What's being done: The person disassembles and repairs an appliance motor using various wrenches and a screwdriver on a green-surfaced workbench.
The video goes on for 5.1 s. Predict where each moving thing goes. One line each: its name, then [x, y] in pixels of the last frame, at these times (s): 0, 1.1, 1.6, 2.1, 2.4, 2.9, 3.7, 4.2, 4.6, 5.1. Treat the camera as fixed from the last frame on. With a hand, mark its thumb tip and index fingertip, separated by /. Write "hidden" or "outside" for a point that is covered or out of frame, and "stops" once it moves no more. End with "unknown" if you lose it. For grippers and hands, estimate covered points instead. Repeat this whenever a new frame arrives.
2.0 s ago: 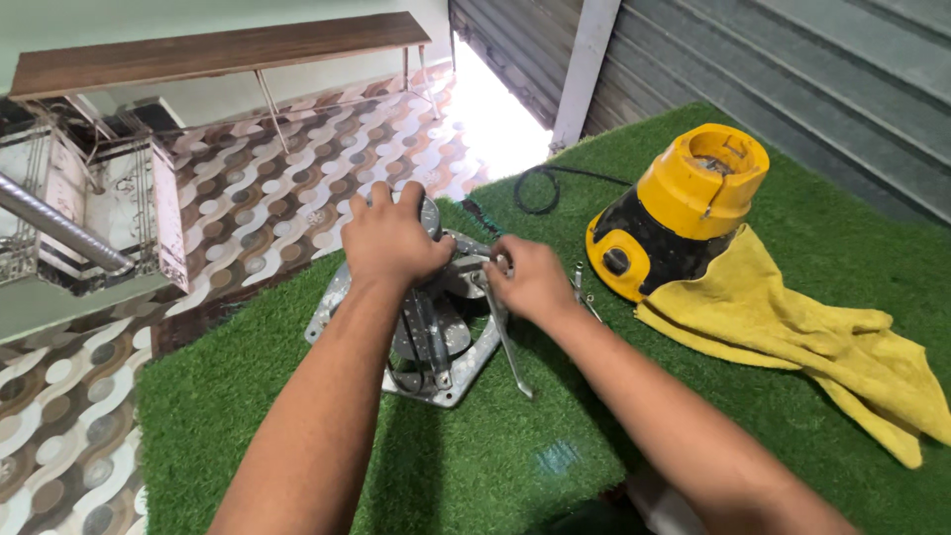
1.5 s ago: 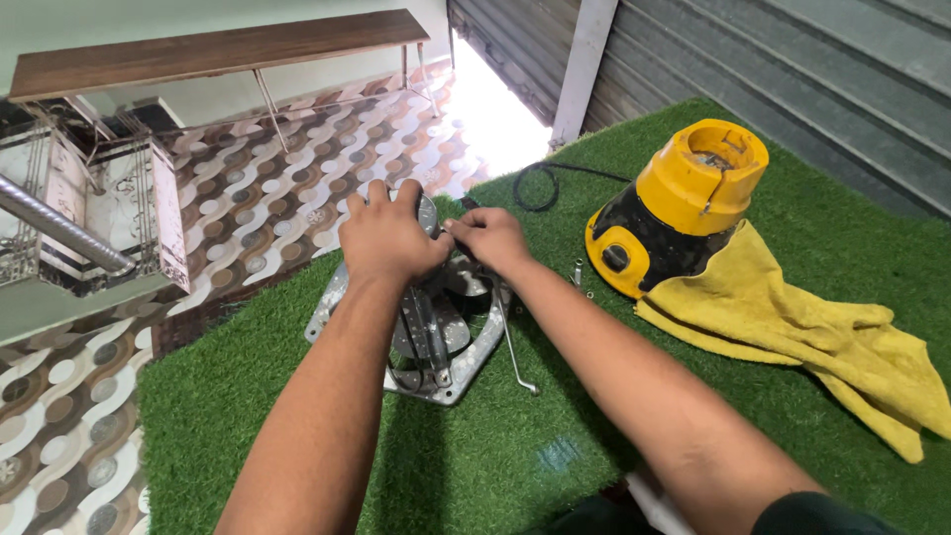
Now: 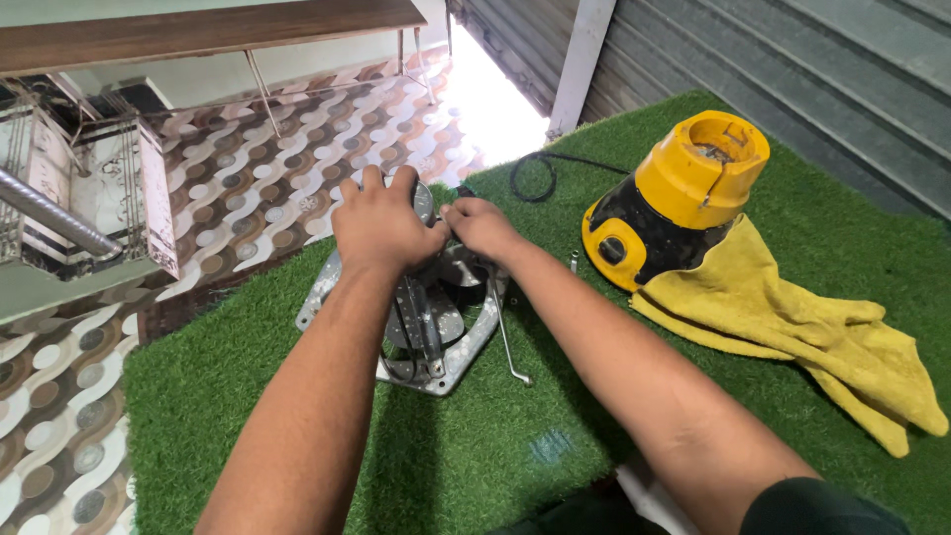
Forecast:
left hand: [440, 226]/[406, 180] [431, 251]/[406, 171] stops

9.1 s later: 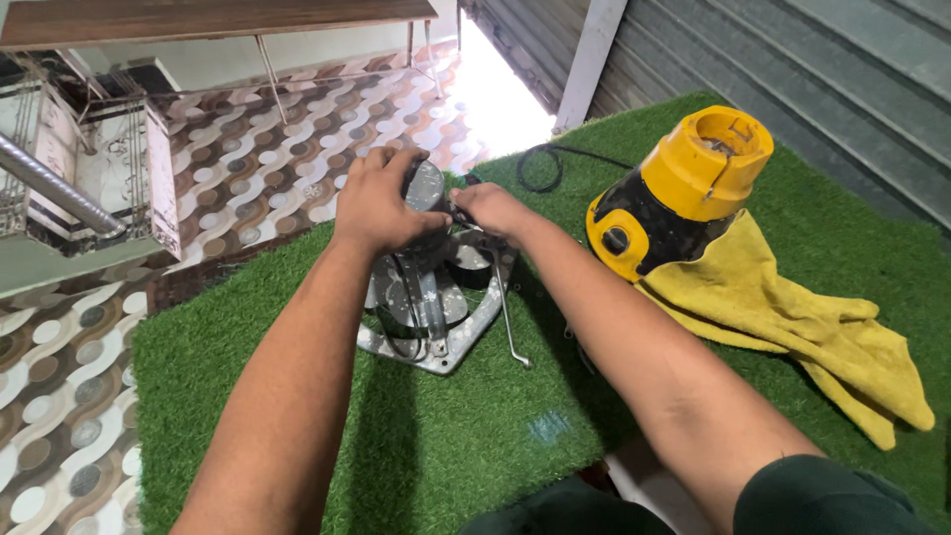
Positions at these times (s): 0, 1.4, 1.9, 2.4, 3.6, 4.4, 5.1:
right hand: [451, 192]/[453, 214] [459, 211]/[461, 203] [465, 179]/[469, 219] [454, 193]/[458, 215] [455, 210]/[458, 208] [452, 189]/[464, 221] [452, 194]/[469, 218]

